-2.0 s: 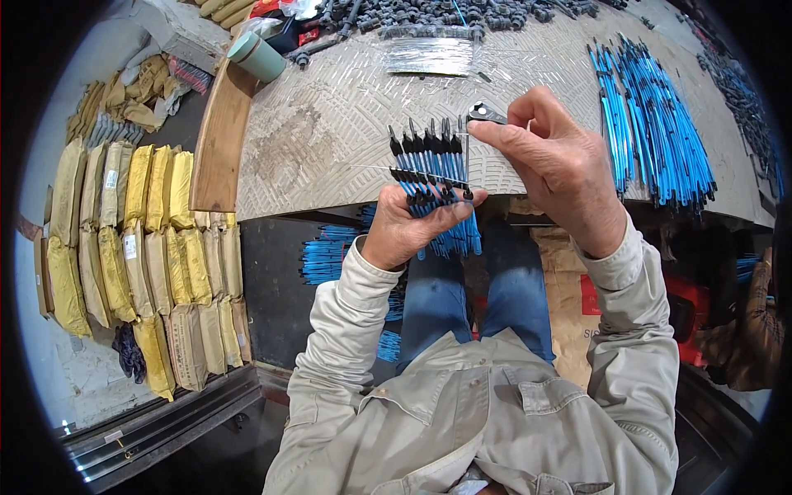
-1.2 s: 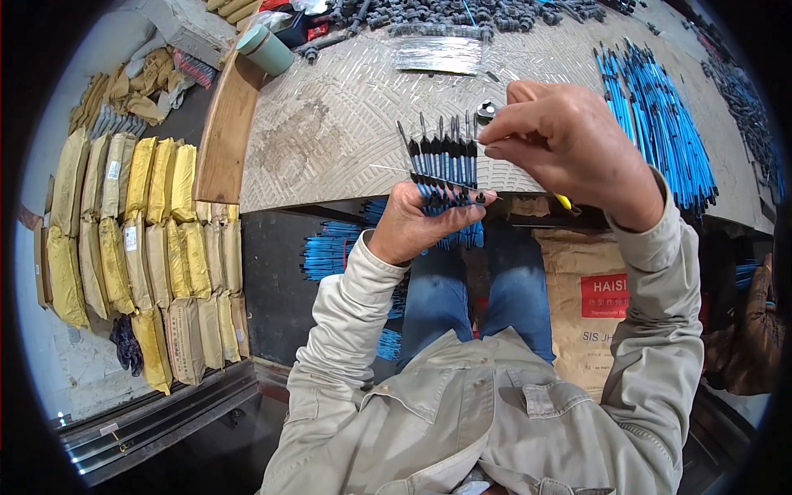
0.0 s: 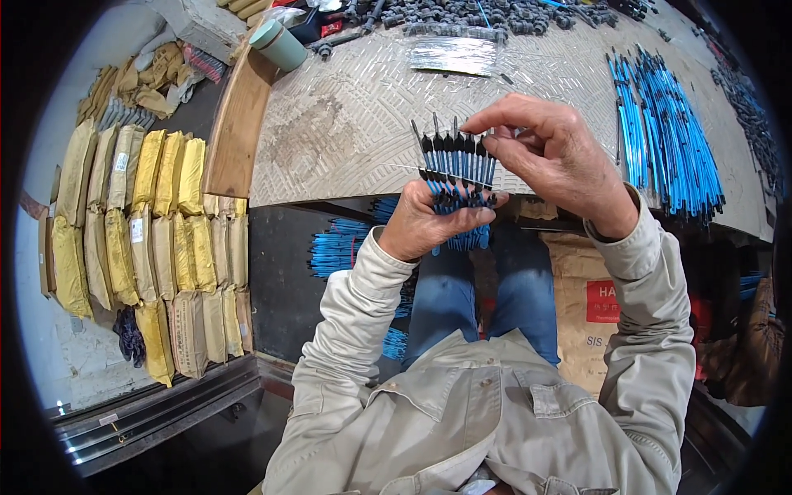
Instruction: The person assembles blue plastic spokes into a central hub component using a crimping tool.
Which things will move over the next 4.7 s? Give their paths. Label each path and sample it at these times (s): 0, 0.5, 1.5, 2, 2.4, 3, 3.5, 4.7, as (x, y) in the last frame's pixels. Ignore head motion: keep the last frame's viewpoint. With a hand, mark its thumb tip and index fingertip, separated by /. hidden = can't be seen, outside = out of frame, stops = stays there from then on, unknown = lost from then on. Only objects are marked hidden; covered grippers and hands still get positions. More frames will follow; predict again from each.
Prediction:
bundle of blue spokes with black tips: (459, 183) (457, 186) (451, 189) (449, 192) (450, 198) (439, 198) (440, 199) (459, 176)
left hand: (486, 215)/(489, 203) (487, 213)/(490, 203) (484, 227)/(495, 205) (480, 233)/(492, 211) (479, 242)/(491, 220) (475, 243)/(484, 220) (477, 245)/(486, 223) (481, 223)/(496, 201)
right hand: (492, 141)/(472, 130) (475, 144)/(466, 129) (452, 160)/(448, 144) (449, 165)/(446, 152) (444, 172)/(443, 156) (439, 179)/(441, 164) (447, 174)/(444, 160) (499, 134)/(493, 120)

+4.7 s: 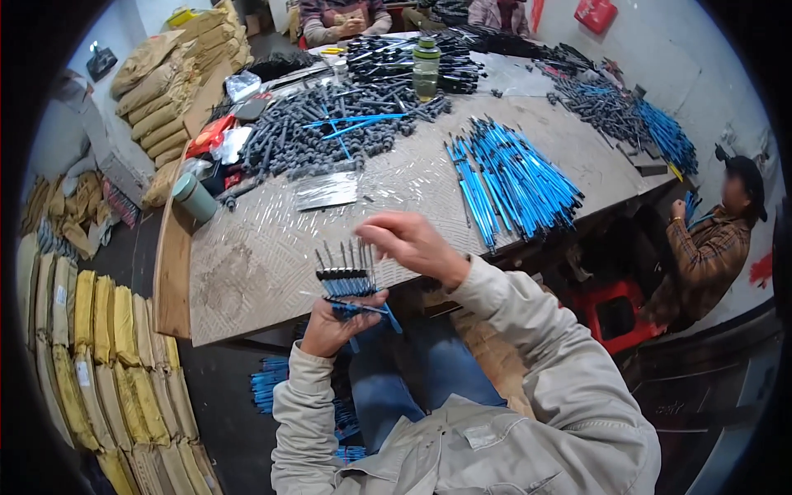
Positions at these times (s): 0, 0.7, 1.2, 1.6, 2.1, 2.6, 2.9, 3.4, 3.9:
bundle of blue spokes with black tips: (348, 287) (361, 289) (365, 315) (365, 323) (366, 327) (370, 320) (367, 324) (375, 332) (374, 325)
left hand: (374, 315)/(380, 296) (375, 313)/(385, 302) (386, 343)/(393, 322) (384, 343)/(392, 326) (385, 347)/(390, 323) (393, 350)/(395, 322) (388, 354)/(393, 318) (354, 372)/(349, 324) (352, 341)/(351, 285)
right hand: (365, 247)/(359, 238) (373, 290)/(344, 267) (370, 307)/(340, 285) (370, 307)/(345, 282) (368, 312)/(343, 289) (366, 303)/(344, 283) (361, 293)/(341, 272) (356, 279)/(335, 256) (358, 270)/(339, 252)

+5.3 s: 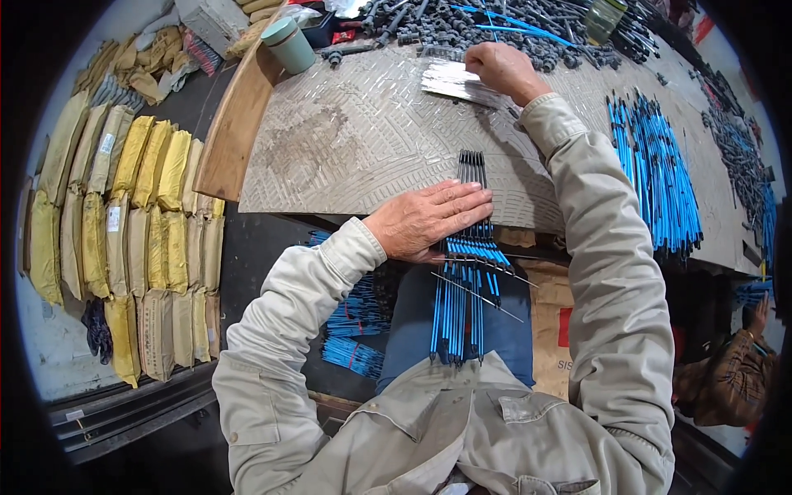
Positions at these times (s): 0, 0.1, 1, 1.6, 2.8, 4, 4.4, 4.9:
left hand: (446, 246)/(490, 206) (446, 243)/(490, 207) (447, 227)/(490, 204) (449, 244)/(488, 205) (442, 246)/(488, 205) (426, 246)/(495, 205) (439, 242)/(497, 205) (444, 246)/(497, 204)
right hand: (469, 67)/(473, 65) (475, 67)/(479, 66) (517, 166)/(511, 158) (521, 163)/(512, 158) (521, 159)/(512, 154) (517, 164)/(510, 154) (515, 159)/(510, 154) (507, 156)/(503, 152)

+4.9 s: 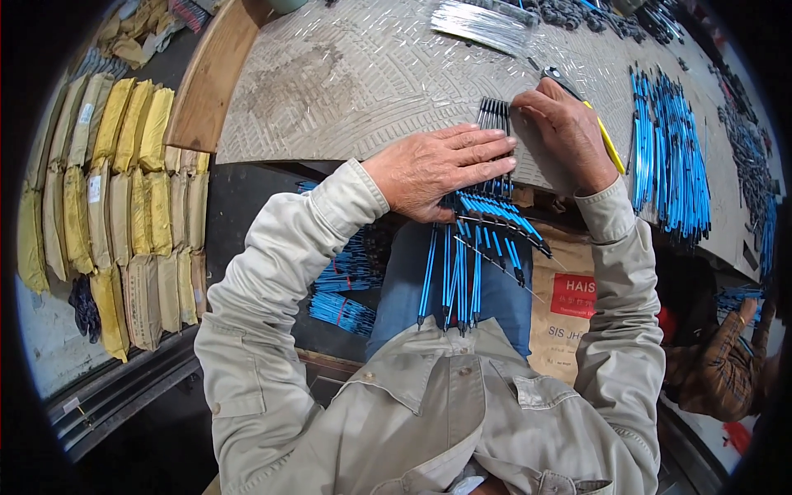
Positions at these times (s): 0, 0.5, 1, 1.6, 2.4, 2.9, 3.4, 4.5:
bundle of blue spokes with black tips: (480, 213) (480, 215) (479, 216) (469, 242) (490, 211) (556, 324) (528, 311) (523, 284)
left hand: (447, 202)/(512, 161) (455, 213)/(512, 164) (475, 225)/(525, 164) (494, 208)/(509, 139) (498, 197)/(503, 151) (543, 328)/(557, 308) (505, 323)/(508, 313) (579, 41)/(574, 24)
right hand: (526, 110)/(522, 106) (537, 112)/(538, 102) (559, 332)/(568, 263) (496, 228)/(516, 220) (480, 192)/(474, 151) (582, 341)/(570, 302) (533, 287)/(516, 279) (514, 266)/(501, 264)

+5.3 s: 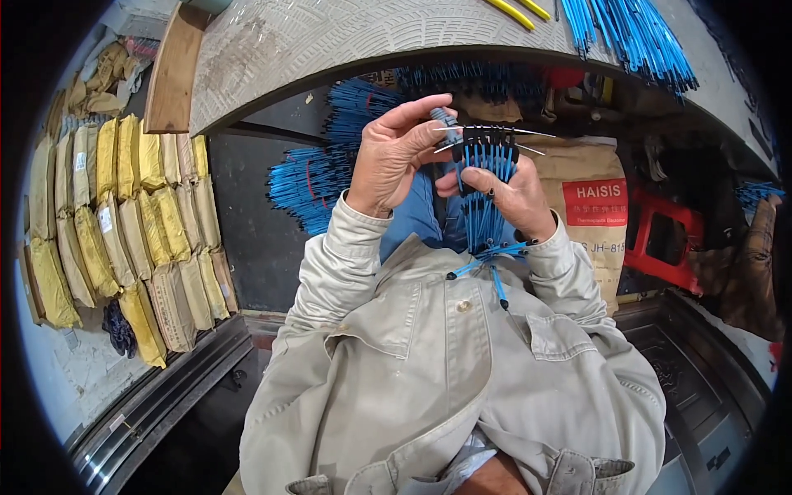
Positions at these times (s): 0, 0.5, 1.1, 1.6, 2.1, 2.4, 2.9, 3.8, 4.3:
bundle of blue spokes with black tips: (485, 192) (487, 187) (490, 188) (493, 191) (495, 193) (495, 195) (487, 195) (484, 200) (475, 214)
grey plastic hub: (445, 125) (447, 117) (454, 117) (460, 115) (465, 115) (465, 116) (456, 116) (449, 133) (433, 154)
left hand: (435, 124)/(442, 98) (423, 107)/(438, 88) (463, 148)/(447, 95) (469, 144)/(453, 95) (462, 145)/(458, 97) (464, 149)/(458, 100) (466, 138)/(447, 100) (447, 153)/(441, 118) (430, 170)/(435, 137)
right hand: (466, 173)/(452, 148) (467, 162)/(454, 145) (476, 160)/(462, 146) (477, 162)/(463, 148) (471, 166)/(466, 150) (475, 167)/(468, 150) (468, 167)/(461, 149) (469, 176)/(470, 142) (458, 189)/(463, 166)

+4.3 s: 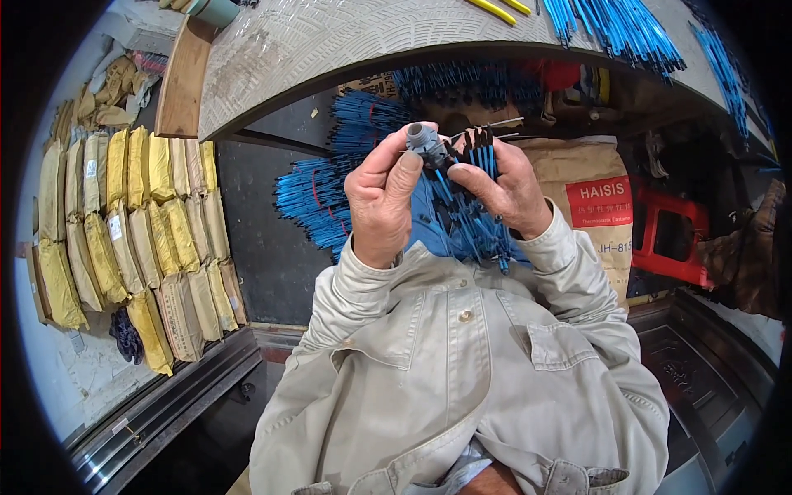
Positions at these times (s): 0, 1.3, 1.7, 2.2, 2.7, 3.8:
bundle of blue spokes with black tips: (468, 198) (476, 222) (473, 222) (477, 231) (489, 244) (457, 207)
grey plastic hub: (423, 141) (420, 182) (430, 193) (435, 202) (452, 224) (430, 148)
left hand: (420, 155)/(424, 126) (409, 198)/(436, 167) (421, 211)/(441, 175) (417, 217)/(437, 181) (433, 237)/(459, 201) (434, 166)/(426, 135)
right hand: (450, 176)/(454, 154) (446, 207)/(448, 190) (468, 203)/(456, 170) (471, 218)/(456, 197) (477, 223)/(451, 219) (453, 182)/(462, 166)

